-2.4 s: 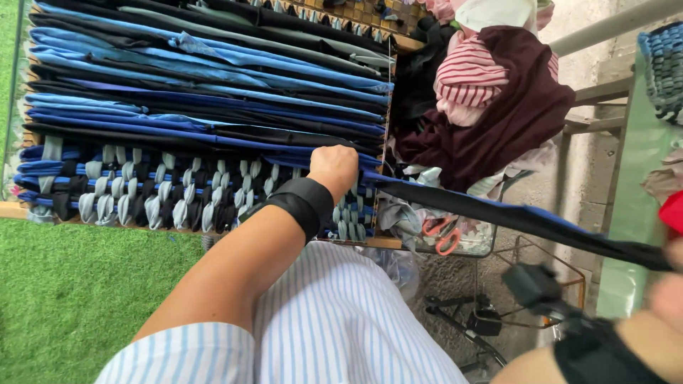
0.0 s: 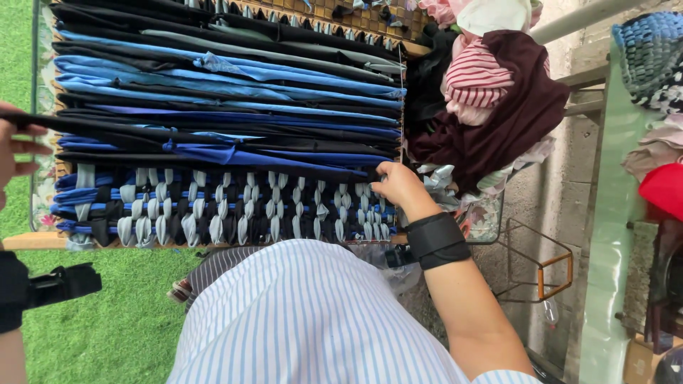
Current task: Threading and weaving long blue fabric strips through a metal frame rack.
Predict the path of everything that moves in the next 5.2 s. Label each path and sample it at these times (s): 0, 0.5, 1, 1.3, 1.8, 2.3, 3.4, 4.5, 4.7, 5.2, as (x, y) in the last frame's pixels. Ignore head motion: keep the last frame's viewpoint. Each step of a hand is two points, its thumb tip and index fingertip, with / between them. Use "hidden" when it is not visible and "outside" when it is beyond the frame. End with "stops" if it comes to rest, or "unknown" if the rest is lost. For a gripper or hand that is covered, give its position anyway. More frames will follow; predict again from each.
long black and blue fabric strip: (203, 149) (378, 144) (408, 177) (417, 187) (378, 181) (298, 146) (334, 92) (432, 182) (398, 173) (380, 172)
left hand: (12, 129)/(27, 118) (351, 138)/(371, 113) (354, 169)/(353, 170) (358, 164)/(354, 162) (354, 167)/(358, 163) (230, 150)/(234, 130) (320, 89)/(333, 63) (320, 153)/(323, 154) (325, 151)/(328, 148) (336, 153)/(335, 155)
right hand: (373, 185)/(378, 173) (409, 174)/(386, 87) unknown

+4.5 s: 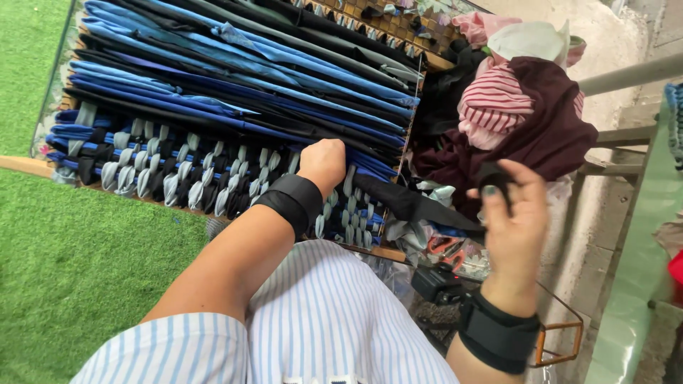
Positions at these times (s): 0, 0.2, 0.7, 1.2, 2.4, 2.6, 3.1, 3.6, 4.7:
long black and blue fabric strip: (432, 211) (402, 195) (386, 191) (368, 181) (213, 101) (211, 104) (224, 51) (203, 125) (233, 139)
left hand: (334, 159)/(337, 161) (339, 159)/(343, 156) (349, 163)/(348, 165) (361, 174)/(363, 178) (51, 37)/(72, 34) (51, 35)/(68, 30) outside (106, 56)/(112, 50) (156, 113)/(139, 47)
right hand: (486, 187)/(501, 163) (418, 191)/(424, 167) (395, 194)/(395, 177) (371, 178)/(373, 173) (375, 162)/(376, 163) (373, 169)/(373, 165) (376, 166)/(378, 161) stops

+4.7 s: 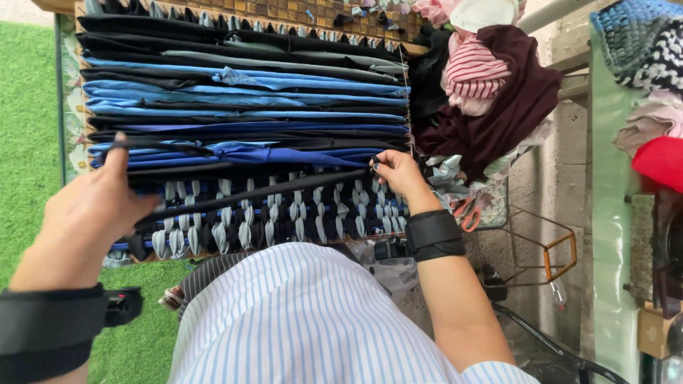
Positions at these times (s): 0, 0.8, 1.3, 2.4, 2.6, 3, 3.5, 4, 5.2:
long black and blue fabric strip: (235, 192) (237, 179) (232, 176) (374, 144) (521, 186) (528, 199) (355, 177) (383, 183) (168, 154)
left hand: (158, 197)/(116, 141) (124, 220)/(95, 183) (104, 194)/(78, 170) (346, 149)/(356, 118) (382, 163)/(378, 153) (329, 161)/(324, 164) (328, 170)/(325, 162) (316, 173)/(320, 173) outside
right hand: (374, 163)/(372, 163) (363, 173)/(369, 165) (360, 174)/(366, 166) (382, 178)/(391, 102) (582, 162)/(615, 106) outside/(636, 152) (374, 168)/(371, 159) (333, 167)/(329, 165) (343, 165)/(340, 161)

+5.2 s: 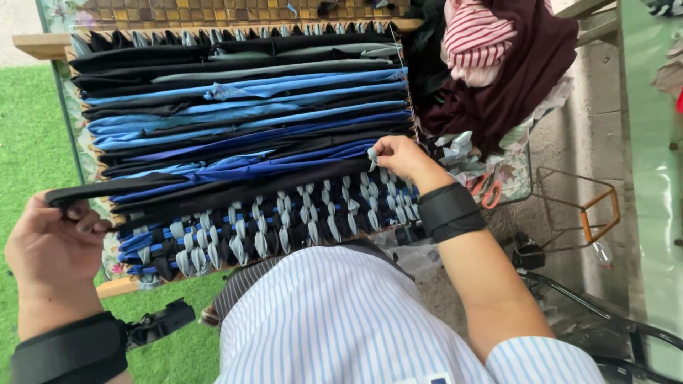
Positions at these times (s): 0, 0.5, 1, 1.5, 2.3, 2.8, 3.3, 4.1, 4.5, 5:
long black and blue fabric strip: (213, 183) (211, 173) (206, 165) (207, 165) (228, 182) (307, 152) (575, 186) (389, 185) (361, 166) (238, 166)
left hand: (55, 211)/(56, 208) (67, 177)/(60, 170) (67, 164)/(64, 160) (76, 168)/(73, 168) (132, 228)/(118, 203) (264, 172)/(260, 147) (371, 177)/(373, 178) (365, 175)/(360, 174) (365, 174)/(362, 162) (133, 179)/(137, 165)
right hand: (374, 161)/(372, 157) (377, 164)/(376, 153) (355, 168)/(352, 160) (353, 172)/(353, 170) (372, 160)/(371, 153) (344, 186)/(333, 108) outside (377, 170)/(373, 171) (367, 162)/(366, 162) (372, 161)/(374, 160)

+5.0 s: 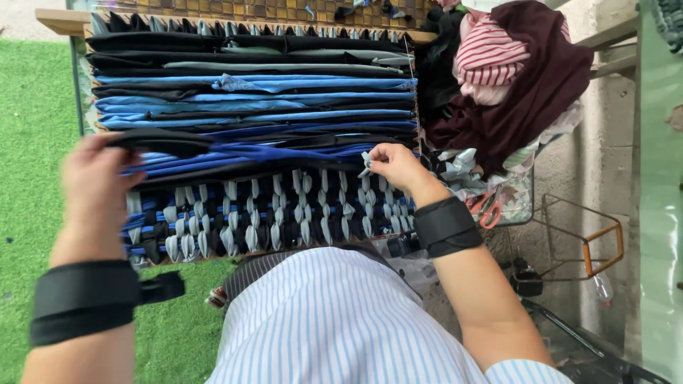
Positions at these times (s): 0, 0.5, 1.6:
long black and blue fabric strip: (235, 151) (224, 157) (487, 175)
left hand: (130, 151)/(136, 137) (93, 137)/(105, 142) (363, 160)/(361, 161)
right hand: (369, 163)/(370, 163) (366, 163)/(362, 158) (631, 106)/(617, 90)

